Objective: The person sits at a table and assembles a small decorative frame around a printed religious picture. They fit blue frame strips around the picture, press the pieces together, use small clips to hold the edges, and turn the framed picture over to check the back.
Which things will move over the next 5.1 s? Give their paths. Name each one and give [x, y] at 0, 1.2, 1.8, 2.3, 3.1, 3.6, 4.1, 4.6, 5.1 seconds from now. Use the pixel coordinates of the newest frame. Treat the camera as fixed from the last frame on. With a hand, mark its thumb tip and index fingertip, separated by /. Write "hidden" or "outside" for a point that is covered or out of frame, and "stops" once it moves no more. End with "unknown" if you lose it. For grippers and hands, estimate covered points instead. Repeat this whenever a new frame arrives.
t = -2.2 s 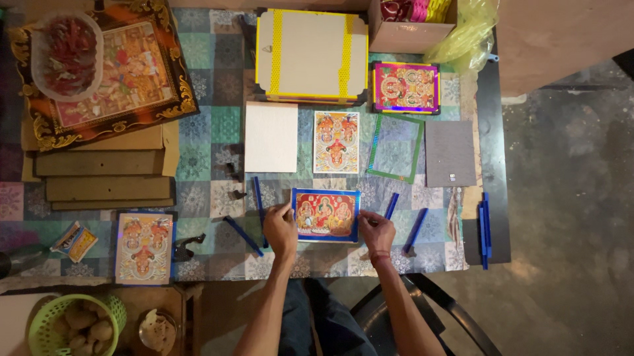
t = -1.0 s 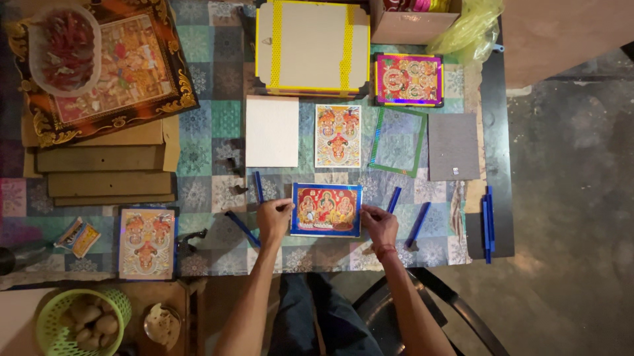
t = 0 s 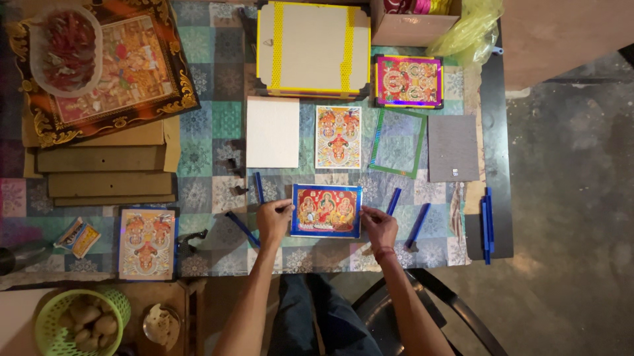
blue frame strip with black corner: [391, 209] [391, 209] [391, 209] [391, 209] [334, 227] [338, 196] [333, 209] [325, 205] [311, 205]
left hand: [299, 197]/[295, 189] [300, 196]/[296, 190] [300, 196]/[295, 189] [306, 224]/[304, 219] [318, 214]/[318, 209] [304, 201]/[300, 191] [297, 203]/[292, 192] [305, 206]/[309, 202] [320, 217]/[321, 216]
right hand: [357, 204]/[359, 197] [357, 204]/[360, 198] [361, 203]/[362, 199] [377, 228]/[394, 218] [371, 236]/[362, 231] [378, 207]/[375, 199] [382, 216]/[372, 206] [367, 224]/[369, 212] [349, 239]/[349, 230]

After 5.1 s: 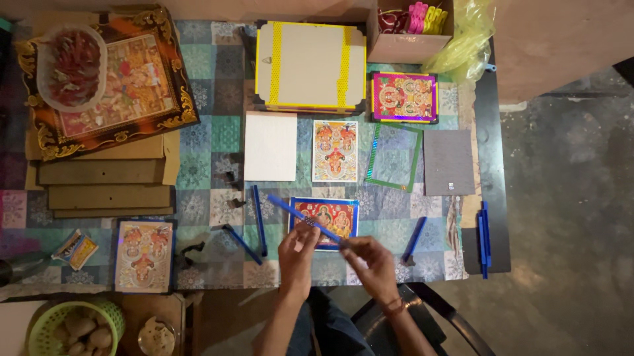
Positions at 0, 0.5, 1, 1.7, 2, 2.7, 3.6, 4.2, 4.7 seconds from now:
blue frame strip with black corner: [306, 219] [325, 220] [331, 222] [309, 230] [308, 230] [315, 233] [317, 239] [311, 236] [308, 235]
left hand: [316, 230]/[317, 229] [328, 237]/[329, 235] [330, 240]/[329, 234] [312, 228]/[319, 220] [309, 227]/[316, 220] [314, 229]/[320, 222] [302, 233]/[309, 225] [308, 228]/[318, 223] [313, 233]/[319, 223]
right hand: [345, 253]/[345, 243] [334, 231]/[340, 222] [335, 227]/[335, 228] [327, 233]/[330, 229] [322, 239]/[324, 226] [332, 230]/[331, 229] [403, 200]/[403, 198] [321, 248]/[326, 235] [326, 237]/[326, 235]

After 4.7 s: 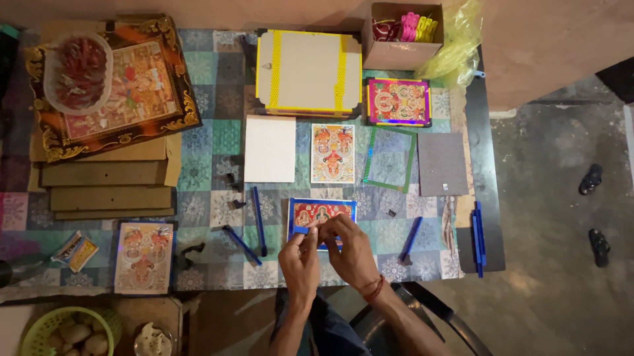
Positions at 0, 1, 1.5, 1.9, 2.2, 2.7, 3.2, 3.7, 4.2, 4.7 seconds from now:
blue frame strip with black corner: [308, 231] [314, 230] [300, 242] [303, 240] [304, 240] [305, 242] [306, 245] [308, 240] [307, 235] [320, 235]
left hand: [313, 231]/[318, 222] [317, 228]/[322, 219] [287, 236]/[295, 227] [289, 232]/[298, 225] [291, 232]/[299, 224] [293, 235]/[300, 227] [294, 237]/[300, 229] [296, 231]/[300, 224] [305, 230]/[304, 223] [279, 218]/[280, 213]
right hand: [325, 235]/[325, 232] [336, 219]/[335, 221] [393, 227]/[395, 220] [408, 235]/[408, 227] [396, 234]/[396, 221] [394, 220]/[395, 220] [403, 215]/[406, 220] [340, 254]/[340, 241] [342, 252]/[344, 240] [349, 247]/[349, 237]

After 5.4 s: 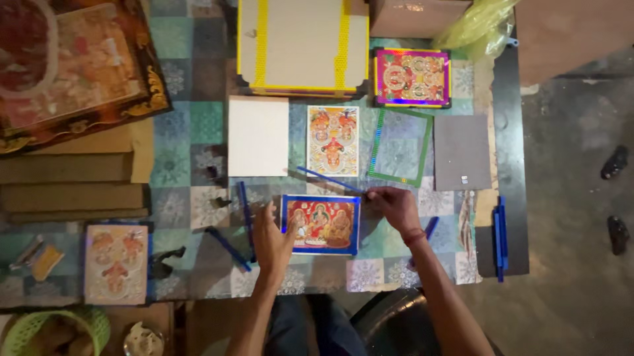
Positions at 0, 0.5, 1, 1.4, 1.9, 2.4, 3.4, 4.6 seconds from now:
red deity picture on white backing: [320, 224] [320, 224] [322, 224] [321, 225] [321, 228] [316, 232] [315, 237] [321, 230]
blue frame strip with black corner: [332, 181] [325, 186] [327, 185] [325, 185] [338, 174] [319, 194] [317, 207] [328, 200]
left hand: [300, 211]/[271, 197] [299, 216]/[272, 202] [300, 210]/[275, 196] [302, 213]/[278, 198] [303, 222]/[289, 205] [293, 227]/[281, 208] [291, 230]/[280, 212] [301, 221]/[290, 204]
right hand: [368, 191]/[366, 188] [363, 196]/[362, 192] [365, 197]/[364, 192] [364, 198]/[361, 193] [373, 192]/[367, 188] [371, 199]/[365, 193] [372, 210]/[368, 204] [378, 208]/[373, 202]

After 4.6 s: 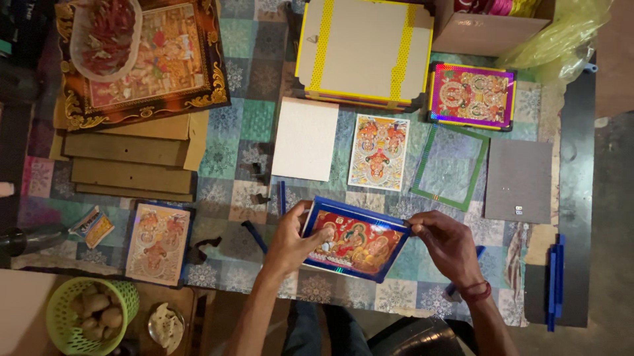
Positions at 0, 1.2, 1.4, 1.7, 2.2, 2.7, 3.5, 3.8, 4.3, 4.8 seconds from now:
blue-bordered clear pane: [355, 240] [352, 255] [352, 257] [349, 269] [355, 272] [362, 270] [357, 265] [358, 262] [360, 263] [361, 267]
red deity picture on white backing: [354, 242] [351, 257] [350, 259] [349, 272] [353, 275] [362, 273] [357, 267] [358, 264] [359, 265] [361, 269]
blue frame strip with black corner: [363, 213] [355, 223] [353, 225] [351, 234] [353, 235] [369, 231] [359, 226] [354, 225] [352, 226] [353, 230]
left hand: [333, 230]/[324, 211] [339, 240]/[332, 204] [339, 245]/[329, 207] [340, 257]/[326, 211] [337, 260]/[330, 215] [336, 254]/[320, 210] [331, 250]/[311, 216] [332, 250]/[310, 222] [331, 256]/[308, 232] [327, 248]/[312, 234]
right hand: [416, 229]/[410, 222] [375, 242]/[370, 222] [363, 229]/[363, 221] [362, 237]/[362, 229] [360, 234]/[359, 227] [439, 246]/[426, 230] [427, 272]/[430, 247] [405, 278]/[414, 255] [409, 273]/[417, 250] [412, 274]/[417, 250]

